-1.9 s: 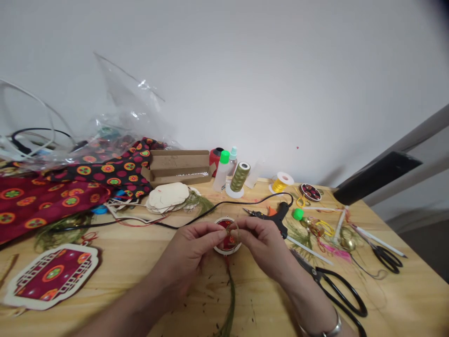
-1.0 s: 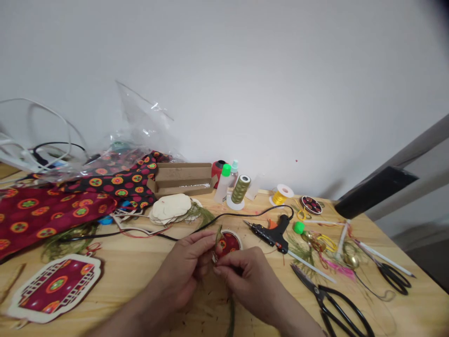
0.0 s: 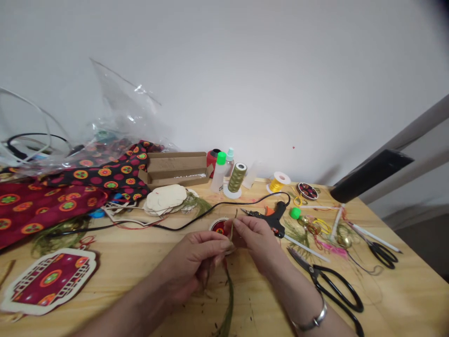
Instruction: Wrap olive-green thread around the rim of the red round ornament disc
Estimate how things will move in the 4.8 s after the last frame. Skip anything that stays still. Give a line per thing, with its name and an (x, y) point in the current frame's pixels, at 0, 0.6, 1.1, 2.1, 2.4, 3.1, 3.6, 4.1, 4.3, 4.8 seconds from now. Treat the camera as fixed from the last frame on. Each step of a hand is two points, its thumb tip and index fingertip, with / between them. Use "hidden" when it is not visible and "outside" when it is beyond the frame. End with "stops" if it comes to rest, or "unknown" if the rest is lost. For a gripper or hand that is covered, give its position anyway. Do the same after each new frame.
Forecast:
olive-green thread strand: (232, 234) (223, 224) (229, 226) (232, 233) (232, 232) (232, 232) (229, 232) (232, 230) (239, 225) (237, 235)
left hand: (232, 242)/(229, 250) (223, 231)/(224, 236) (229, 234)/(229, 245) (229, 238)/(233, 245) (233, 240)/(237, 243) (231, 238)/(239, 236) (227, 236)/(235, 238) (229, 234)/(236, 237) (228, 232)/(231, 232) (233, 249)/(238, 254)
right hand: (231, 220)/(228, 229) (235, 218)/(228, 227) (226, 226)/(220, 237) (230, 229)/(234, 239) (230, 229)/(233, 238) (227, 230)/(229, 240) (226, 234)/(228, 236) (230, 231)/(230, 240) (235, 226)/(236, 233) (235, 221)/(238, 235)

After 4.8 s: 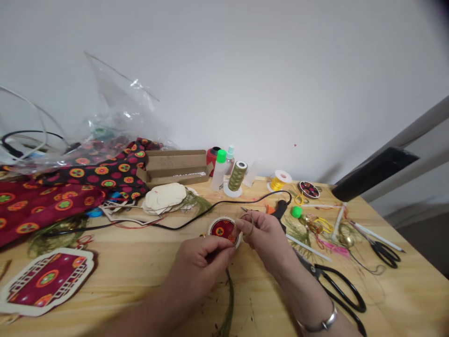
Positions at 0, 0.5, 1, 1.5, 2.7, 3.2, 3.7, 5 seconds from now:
olive-green thread strand: (237, 234) (239, 230) (231, 230) (231, 231) (230, 235) (231, 237) (229, 231) (214, 234)
left hand: (234, 249)/(238, 253) (225, 243)/(229, 248) (223, 228)/(230, 219) (230, 240)/(238, 237) (229, 238)/(231, 246) (231, 240)/(234, 244) (230, 237)/(234, 239) (220, 228)/(220, 232)
right hand: (236, 220)/(238, 234) (234, 222)/(240, 234) (226, 232)/(232, 241) (226, 232)/(232, 239) (228, 236)/(236, 240) (226, 237)/(233, 242) (226, 235)/(226, 233) (219, 254)/(220, 269)

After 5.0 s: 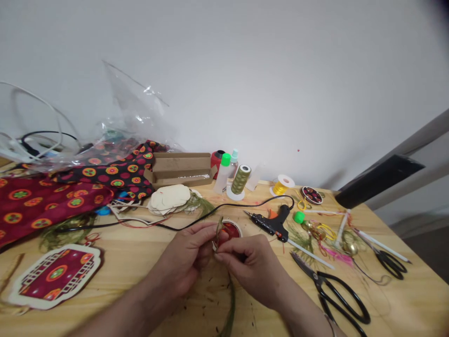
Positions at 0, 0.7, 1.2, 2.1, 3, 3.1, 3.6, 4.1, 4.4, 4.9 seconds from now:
olive-green thread strand: (217, 236) (227, 237) (238, 238) (234, 231) (237, 234) (237, 233) (236, 233) (234, 233) (235, 232) (239, 233)
left hand: (224, 230)/(223, 234) (233, 239)/(232, 249) (236, 246)/(236, 254) (233, 238)/(236, 247) (233, 239)/(234, 246) (234, 240)/(237, 245) (233, 240)/(238, 242) (233, 238)/(238, 243) (228, 235)/(232, 237) (232, 244)/(239, 251)
right hand: (222, 256)/(222, 271) (232, 233)/(230, 232) (242, 219)/(242, 225) (231, 226)/(228, 245) (233, 233)/(234, 236) (233, 233)/(234, 237) (232, 234)/(232, 239) (229, 236)/(232, 237) (235, 232)/(235, 232) (238, 224)/(241, 232)

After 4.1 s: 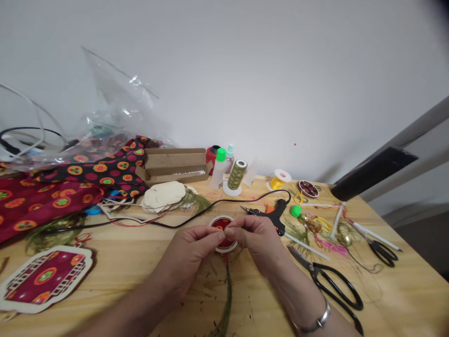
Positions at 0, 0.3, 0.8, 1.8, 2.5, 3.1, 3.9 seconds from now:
left hand: (228, 234)/(234, 239) (224, 231)/(228, 233) (228, 240)/(235, 247) (225, 230)/(235, 223) (232, 234)/(234, 240) (231, 237)/(234, 239) (228, 239)/(231, 242)
right hand: (225, 233)/(228, 233) (231, 228)/(231, 228) (234, 221)/(237, 228) (226, 232)/(230, 238) (227, 234)/(228, 236) (226, 236)/(229, 237) (224, 236)/(228, 237)

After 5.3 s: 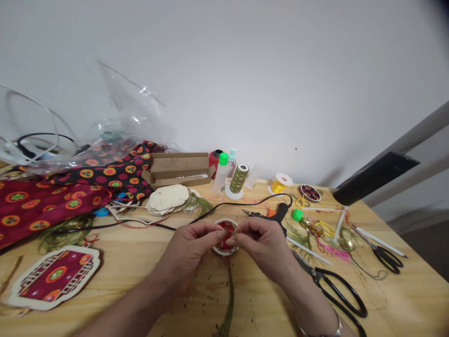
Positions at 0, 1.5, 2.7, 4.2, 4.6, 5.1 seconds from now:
olive-green thread strand: (229, 234) (227, 234) (228, 227) (235, 234) (236, 232) (243, 227)
left hand: (228, 232)/(230, 234) (230, 236)/(230, 239) (228, 233)/(227, 238) (232, 238)/(230, 249) (231, 235)/(234, 238) (231, 238)/(232, 245)
right hand: (229, 238)/(230, 240) (235, 233)/(224, 224) (239, 216)/(226, 234) (229, 233)/(237, 240) (230, 230)/(234, 241) (236, 224)/(240, 236)

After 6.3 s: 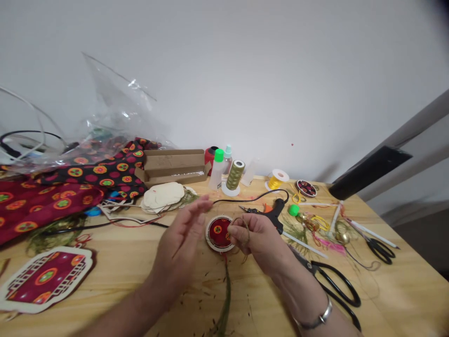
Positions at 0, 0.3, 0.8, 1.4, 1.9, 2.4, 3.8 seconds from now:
olive-green thread strand: (240, 228) (233, 232) (232, 231) (230, 235) (230, 236) (227, 233) (213, 229)
left hand: (203, 215)/(207, 203) (224, 226)/(234, 220) (228, 236)/(235, 233) (228, 238)/(229, 242) (227, 238)/(229, 243) (226, 235)/(228, 240) (216, 224)/(216, 230)
right hand: (226, 228)/(235, 236) (224, 233)/(233, 244) (225, 233)/(232, 238) (223, 233)/(231, 239) (222, 234)/(230, 241) (225, 228)/(227, 234) (230, 237)/(225, 249)

